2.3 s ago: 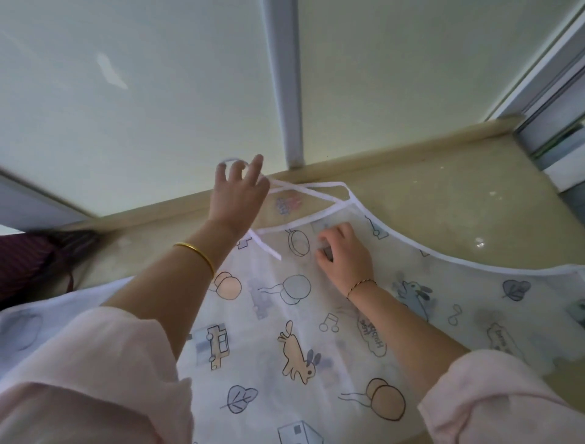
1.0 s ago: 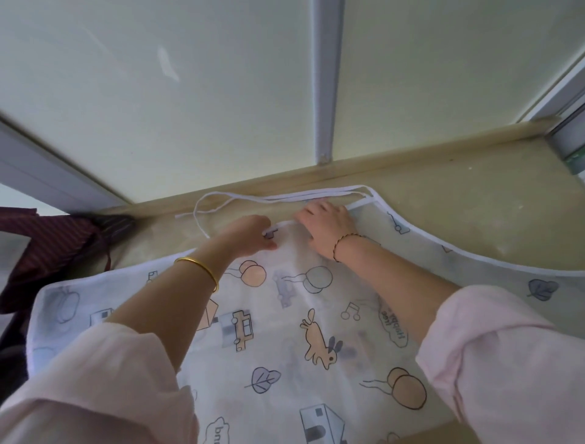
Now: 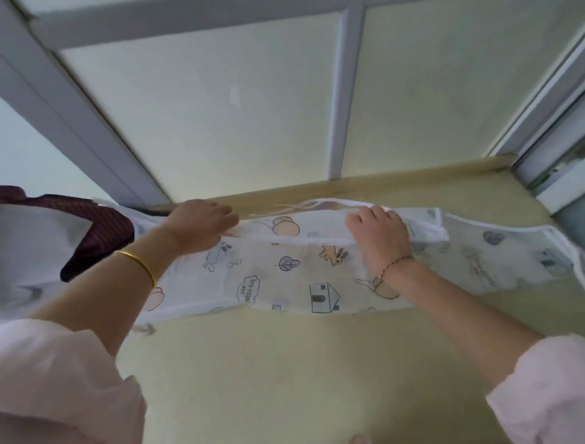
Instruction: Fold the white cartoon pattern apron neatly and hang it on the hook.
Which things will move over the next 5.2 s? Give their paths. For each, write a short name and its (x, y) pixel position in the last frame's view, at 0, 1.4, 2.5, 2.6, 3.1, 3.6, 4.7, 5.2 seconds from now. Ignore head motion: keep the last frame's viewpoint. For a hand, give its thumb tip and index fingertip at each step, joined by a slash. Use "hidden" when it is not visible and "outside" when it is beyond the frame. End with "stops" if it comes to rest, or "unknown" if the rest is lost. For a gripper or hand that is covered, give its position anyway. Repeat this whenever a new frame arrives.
white cartoon pattern apron: (311, 265) (345, 297) (321, 318) (324, 318) (330, 316) stops
left hand: (220, 227)/(227, 221) (209, 262)/(207, 260) (283, 267)/(272, 272) (299, 264)/(287, 268) (331, 284)/(323, 267) (340, 322)/(329, 317) (304, 349)/(308, 337) (299, 361)/(306, 351)
right hand: (368, 227)/(356, 225) (294, 275)/(286, 259) (347, 277)/(355, 262) (344, 279)/(349, 263) (354, 274)/(349, 258) (360, 322)/(354, 318) (336, 355)/(335, 345) (359, 373)/(349, 364)

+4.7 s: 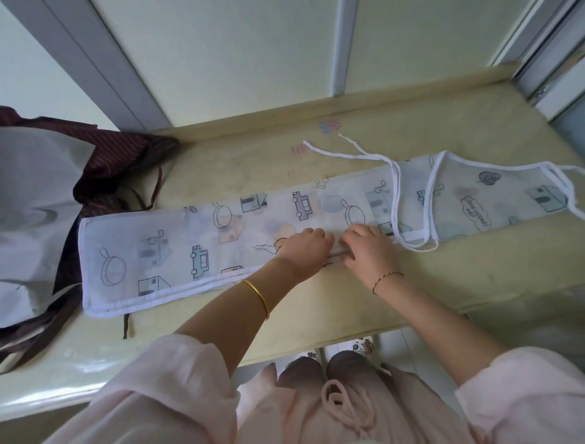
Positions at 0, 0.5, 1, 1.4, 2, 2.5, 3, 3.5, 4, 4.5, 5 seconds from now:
white cartoon pattern apron: (338, 224) (339, 226) (334, 226) (331, 224) (346, 233) (352, 222) (353, 217) (358, 213) (358, 213) (376, 208) (363, 195)
left hand: (318, 247)/(322, 238) (315, 260)/(320, 252) (355, 232)/(361, 227) (364, 230)/(394, 201) (425, 258)/(455, 243) (441, 265)/(461, 239) (463, 275)/(469, 270) (491, 292)/(479, 291) (502, 232)/(520, 210) (496, 232)/(524, 213) (503, 152)/(494, 183)
right hand: (347, 252)/(346, 245) (369, 267)/(360, 259) (396, 231)/(391, 221) (417, 247)/(414, 233) (466, 311)/(463, 320) (495, 357)/(525, 383) (491, 338)/(503, 351) (543, 316)/(563, 327) (562, 224)/(553, 219) outside (502, 208)/(490, 198)

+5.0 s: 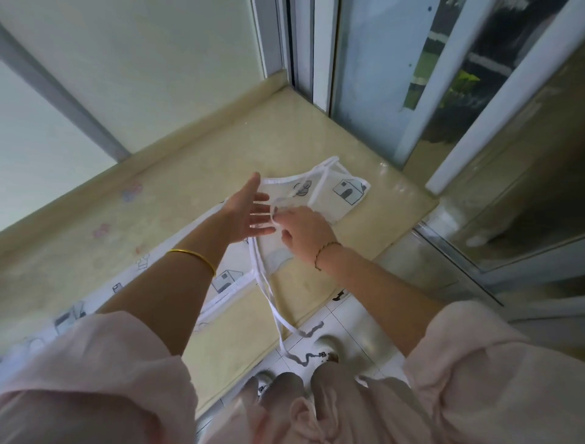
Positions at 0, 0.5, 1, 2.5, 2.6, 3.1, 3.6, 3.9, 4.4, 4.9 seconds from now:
white cartoon pattern apron: (165, 261) (160, 276) (164, 271) (177, 288) (177, 288) (168, 293) (165, 295) (148, 292) (261, 216) (276, 233)
left hand: (261, 175)/(275, 201) (269, 186)/(270, 187) (287, 170)/(291, 173) (61, 342)/(57, 325) (8, 391)/(0, 376) outside outside (11, 260)/(2, 268) (161, 212)/(152, 201) (182, 258)/(175, 254)
right hand: (283, 225)/(275, 217) (314, 215)/(313, 199) (333, 184)/(333, 169) (126, 322)/(118, 308) (101, 348)/(90, 328) (72, 405)/(58, 350) (74, 406)/(50, 352) (23, 408)/(46, 391) (269, 220)/(275, 226) (299, 224)/(305, 228)

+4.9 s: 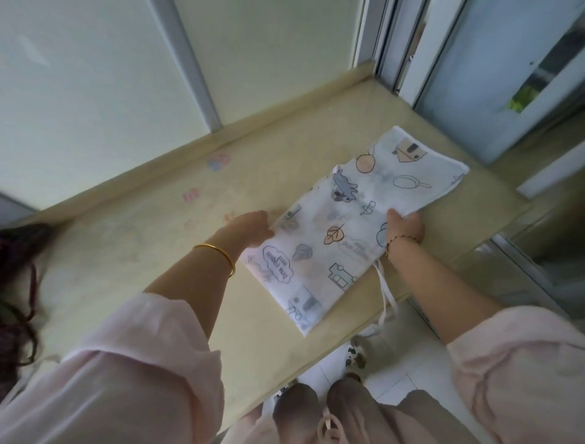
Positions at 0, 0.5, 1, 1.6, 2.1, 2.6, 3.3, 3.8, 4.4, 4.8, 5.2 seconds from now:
white cartoon pattern apron: (347, 220) (302, 229) (292, 250) (282, 245) (282, 247) (280, 247) (285, 244) (264, 193) (262, 215) (264, 217) (263, 225)
left hand: (270, 230)/(260, 226) (240, 228)/(229, 232) (247, 266)/(241, 277) (227, 240)/(225, 246) (223, 245)/(217, 240) (215, 304)/(236, 287) (214, 291)/(238, 286) (219, 234)/(221, 241) (216, 239)/(212, 246) (244, 214)/(239, 191) (259, 215)/(245, 184)
right hand: (392, 210)/(394, 215) (341, 216)/(347, 213) (316, 210)/(317, 206) (305, 205)/(310, 206) (312, 221)/(299, 220) (322, 237)/(300, 228) (321, 235)/(298, 227) (325, 220)/(315, 223) (300, 209)/(311, 214) (298, 212)/(310, 215) (272, 175)/(265, 163)

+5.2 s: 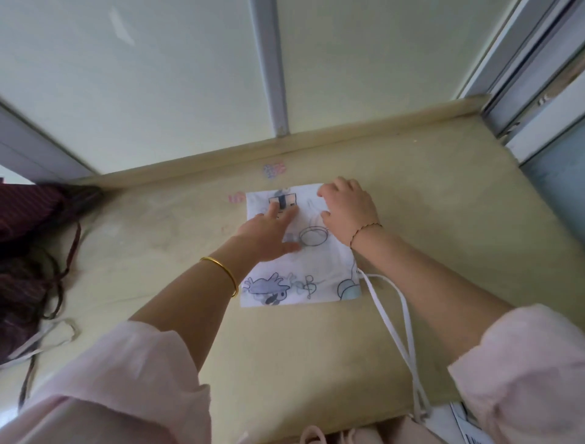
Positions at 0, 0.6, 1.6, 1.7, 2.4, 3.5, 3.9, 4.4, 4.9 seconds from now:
white cartoon pattern apron: (300, 247) (299, 252) (286, 128) (280, 174) (288, 297) (292, 281) (295, 291) (288, 291) (288, 281)
left hand: (299, 243)/(294, 203) (283, 210)/(283, 182) (240, 139)/(246, 131) (258, 193)/(271, 174) (270, 304)/(278, 303) (274, 275)/(273, 252) (292, 281)/(285, 263) (270, 284)/(267, 271) (286, 322)/(281, 288)
right hand: (327, 205)/(323, 189) (308, 216)/(315, 183) (331, 133)/(316, 119) (316, 180)/(310, 175) (313, 265)/(328, 271) (321, 249)/(330, 263) (298, 262)/(303, 246) (296, 265)/(307, 246) (317, 322)/(309, 280)

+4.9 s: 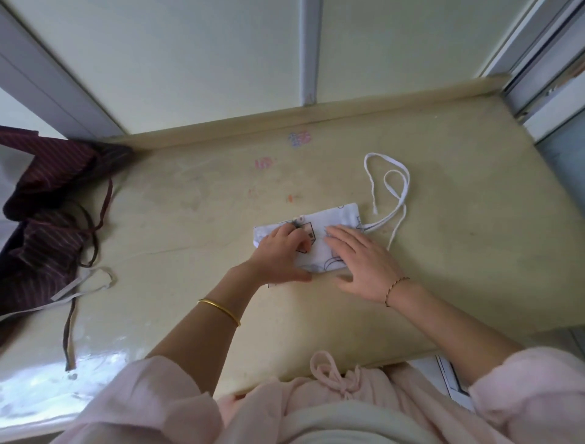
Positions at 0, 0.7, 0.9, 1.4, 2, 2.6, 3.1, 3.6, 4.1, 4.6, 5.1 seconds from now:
white cartoon pattern apron: (313, 241) (309, 242) (306, 238) (311, 238) (314, 247) (304, 235) (305, 225) (323, 226) (312, 218) (300, 213) (311, 163)
left hand: (311, 276)/(307, 246) (283, 247)/(276, 248) (281, 228)/(270, 225) (277, 224)/(278, 203) (328, 222)/(336, 227) (294, 218)/(308, 222) (295, 200)/(312, 206) (318, 194)/(333, 203) (307, 187)/(325, 194) (282, 197)/(296, 194) (285, 158)/(300, 157)
right hand: (339, 279)/(332, 241) (338, 231)/(340, 225) (334, 223)/(334, 211) (327, 222)/(341, 214) (330, 219)/(341, 211) (363, 166)/(363, 174) (339, 182)/(339, 185) (323, 209)/(325, 213) (357, 170)/(371, 158) (341, 159)/(344, 167) (286, 233)/(279, 251)

